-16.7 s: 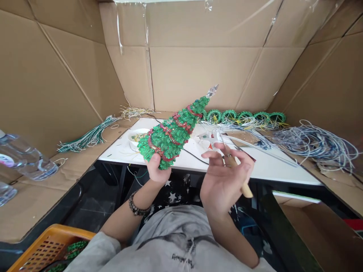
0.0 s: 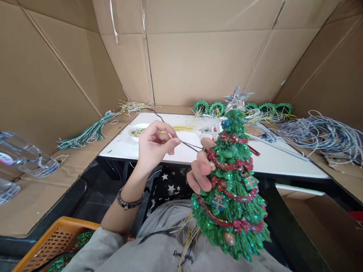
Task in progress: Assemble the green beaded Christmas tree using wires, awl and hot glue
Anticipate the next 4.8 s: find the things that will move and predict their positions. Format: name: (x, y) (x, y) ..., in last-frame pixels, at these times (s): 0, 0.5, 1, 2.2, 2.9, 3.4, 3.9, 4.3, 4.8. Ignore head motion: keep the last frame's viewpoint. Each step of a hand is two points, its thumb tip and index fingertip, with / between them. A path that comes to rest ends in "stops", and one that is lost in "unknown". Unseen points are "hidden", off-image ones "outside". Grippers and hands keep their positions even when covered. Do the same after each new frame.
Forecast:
green Christmas tree with red garland and star: hidden hidden hidden (210, 136) (201, 126) (177, 128) (205, 141) (223, 137) (230, 136)
awl with wooden handle: hidden hidden hidden (236, 141) (230, 139) (244, 141) (239, 145) (262, 146) (256, 157)
left hand: (183, 140)/(173, 137) (180, 139)/(178, 140) (160, 122)/(157, 134) (198, 159)/(202, 136) (179, 142)/(189, 126) (165, 127)/(192, 136) unknown

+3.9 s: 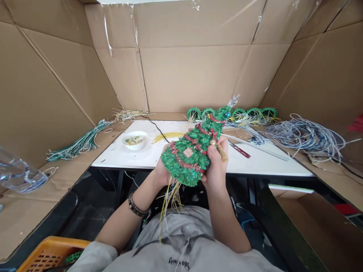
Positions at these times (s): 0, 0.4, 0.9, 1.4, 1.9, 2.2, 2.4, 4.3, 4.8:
green Christmas tree with red garland and star: (196, 147) (212, 142) (219, 141) (218, 149) (190, 135) (181, 130) (172, 124) (138, 106) (137, 108)
awl with wooden handle: (221, 150) (240, 151) (238, 161) (237, 168) (236, 174) (230, 160) (228, 156) (221, 158) (221, 158)
right hand: (207, 144)/(212, 146) (216, 138)/(231, 145) (231, 143)/(235, 144) unknown

